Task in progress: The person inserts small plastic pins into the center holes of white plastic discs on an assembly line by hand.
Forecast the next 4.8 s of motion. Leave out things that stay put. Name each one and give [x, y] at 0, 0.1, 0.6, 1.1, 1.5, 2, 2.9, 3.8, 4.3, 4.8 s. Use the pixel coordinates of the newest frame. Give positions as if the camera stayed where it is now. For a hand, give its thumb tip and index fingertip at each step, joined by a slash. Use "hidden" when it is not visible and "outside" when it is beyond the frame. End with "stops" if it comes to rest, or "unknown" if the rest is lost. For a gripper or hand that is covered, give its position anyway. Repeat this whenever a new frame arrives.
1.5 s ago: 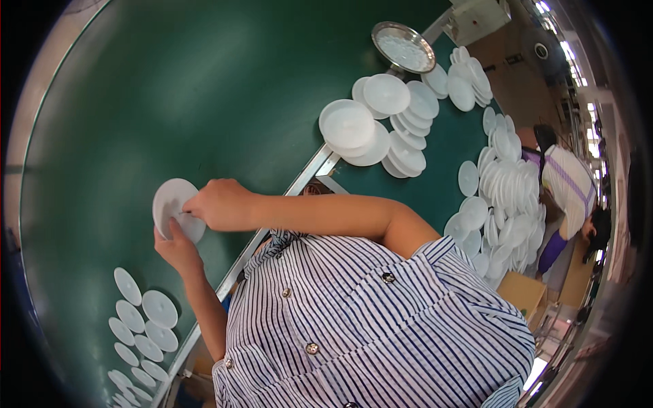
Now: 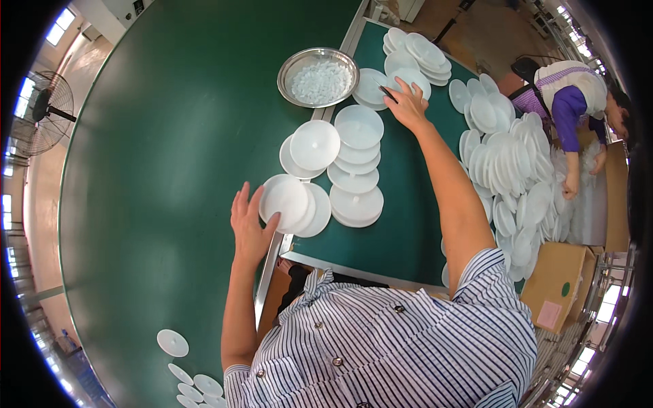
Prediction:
steel bowl of plastic pins: [318, 78] [318, 78] [318, 78] [318, 78] [318, 78] [314, 79] [388, 62] stops
thin black-handled tool: [389, 95] [385, 92] [356, 160] [405, 76] [429, 34] [382, 44] [457, 53] [412, 121] [378, 106] [374, 122]
small stack of white discs: [293, 205] [300, 205] [287, 221] [235, 256] [227, 275] stops
stack of white discs: [358, 143] [358, 143] [329, 173] [262, 217] stops
large stack of white discs: [420, 56] [420, 56] [420, 56] [420, 56] [420, 59] [392, 70] [342, 154] stops
pair of white discs: hidden hidden hidden hidden hidden [435, 61] [439, 60] [408, 134] [371, 118] [340, 143]
left hand: [270, 214]/[255, 189] [288, 203]/[275, 175] [303, 217]/[292, 187] [237, 245]/[226, 224] [203, 225]/[194, 215] [275, 102]/[272, 105] [302, 85]/[297, 81] [256, 273]/[240, 256] [293, 255]/[281, 241] [276, 264]/[273, 255]
right hand: [384, 100]/[384, 91] [380, 99]/[380, 92] [349, 165]/[345, 152] [364, 124]/[360, 114] [428, 44]/[428, 39] [388, 52]/[383, 48] [444, 57]/[443, 55] [407, 129]/[406, 121] [371, 116]/[372, 109] [363, 120]/[354, 120]

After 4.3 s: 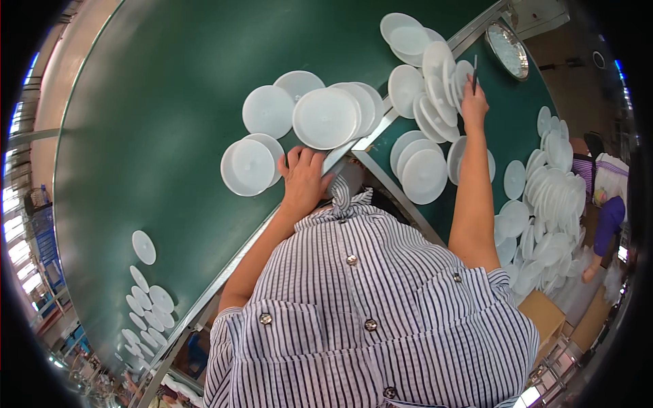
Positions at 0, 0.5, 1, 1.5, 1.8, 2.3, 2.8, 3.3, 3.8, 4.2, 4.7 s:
thin black-handled tool: [474, 76] [487, 84] [411, 164] [372, 201] [358, 213] [339, 195] [340, 189] [338, 196] [339, 186] [339, 178] [312, 155]
pair of white discs: [462, 84] [442, 84] hidden hidden hidden hidden hidden hidden hidden hidden hidden
white plastic disc: hidden hidden hidden [288, 142] [288, 142] [288, 142] [288, 142] [288, 142] [292, 145] [296, 153] [296, 152]
left hand: [327, 176]/[322, 153] [304, 178]/[308, 165] [318, 235]/[325, 229] [286, 225]/[286, 216] [284, 183]/[282, 170] [277, 154]/[278, 139] [286, 114]/[290, 109] [280, 115]/[280, 112] [289, 136]/[287, 132] [294, 140]/[294, 137] [275, 140]/[273, 140]
right hand: [465, 82]/[465, 76] [479, 76]/[467, 70] [460, 203]/[444, 201] [357, 246]/[355, 246] [353, 212]/[355, 214] [333, 197]/[341, 192] [325, 198]/[344, 188] [326, 199]/[344, 189] [325, 195]/[342, 183] [326, 193]/[342, 181] [307, 159]/[309, 155]

